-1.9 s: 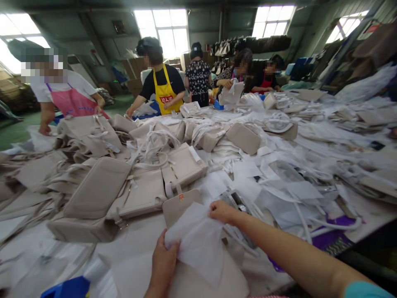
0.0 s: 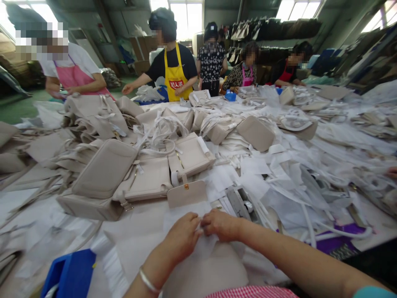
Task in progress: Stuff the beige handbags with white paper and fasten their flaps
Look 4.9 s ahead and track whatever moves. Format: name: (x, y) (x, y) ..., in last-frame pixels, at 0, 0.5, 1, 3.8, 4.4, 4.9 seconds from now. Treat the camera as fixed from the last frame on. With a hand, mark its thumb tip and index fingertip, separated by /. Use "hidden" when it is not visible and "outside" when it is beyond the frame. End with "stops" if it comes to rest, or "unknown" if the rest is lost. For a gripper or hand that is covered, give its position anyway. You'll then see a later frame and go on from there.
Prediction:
white paper sheet: (188, 228) (191, 220) (198, 221) hidden hidden (199, 219)
narrow white paper strip: hidden hidden hidden (298, 227) (275, 156) (196, 182)
left hand: (199, 233)/(203, 221) (211, 238)/(207, 216) (208, 234)/(204, 214) unknown
right hand: (213, 236)/(208, 238) (199, 225)/(193, 218) (240, 230)/(237, 230) (297, 245)/(302, 246) (275, 153)/(267, 158) (213, 181)/(211, 181)

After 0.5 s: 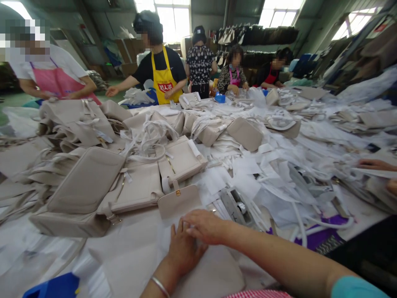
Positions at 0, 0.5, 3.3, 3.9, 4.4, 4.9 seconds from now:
white paper sheet: (183, 232) (191, 231) hidden hidden (192, 229) (180, 249)
narrow white paper strip: hidden hidden (291, 225) (265, 157) (188, 189) (173, 223)
right hand: (192, 235)/(186, 227) (235, 234)/(233, 235) (291, 243)/(296, 244) (265, 154)/(257, 159) (205, 186)/(203, 186) (186, 217)/(184, 218)

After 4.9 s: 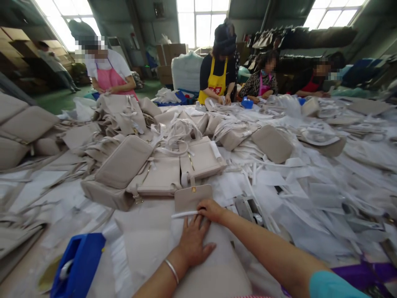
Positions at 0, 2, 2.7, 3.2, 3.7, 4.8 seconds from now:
beige handbag with gold flap clasp: (208, 257) (202, 214) (201, 260) (196, 265) (195, 265) (193, 263)
white paper sheet: (195, 236) (195, 248) stops
right hand: (199, 212)/(197, 213) (201, 192)/(199, 186) (191, 210)/(195, 214) (201, 225)/(200, 226) (195, 231)/(194, 228) (194, 246)/(193, 250)

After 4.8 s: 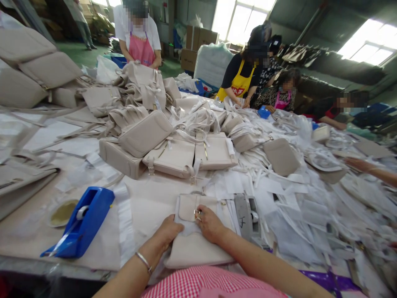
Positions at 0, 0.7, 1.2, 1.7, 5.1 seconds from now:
beige handbag with gold flap clasp: (198, 233) (199, 234) (203, 236) (198, 237) (334, 149)
right hand: (196, 222)/(194, 226) (197, 220)/(195, 218) (200, 213)/(200, 216) unknown

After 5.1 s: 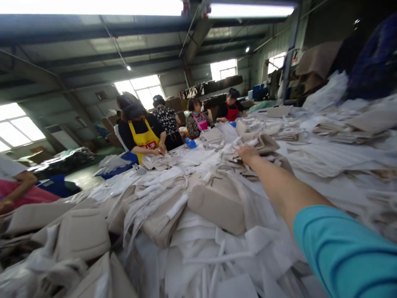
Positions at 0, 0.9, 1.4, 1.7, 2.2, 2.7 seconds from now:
beige handbag with gold flap clasp: (257, 151) (248, 157) (248, 157) (248, 157) hidden hidden
right hand: (241, 153)/(237, 151) (233, 206)/(224, 198) outside outside outside outside

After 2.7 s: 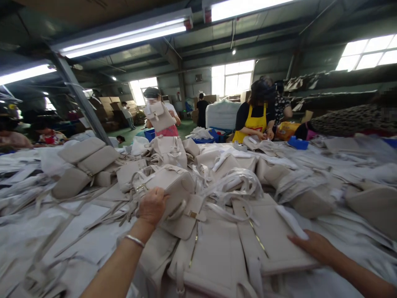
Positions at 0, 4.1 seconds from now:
beige handbag with rounded base: (167, 190) (158, 181)
beige zippered handbag with wrapped straps: (211, 257) outside
beige zippered handbag with white tab: (276, 236) (238, 176)
left hand: (167, 196)/(162, 196) outside
right hand: (289, 233)/(296, 241) outside

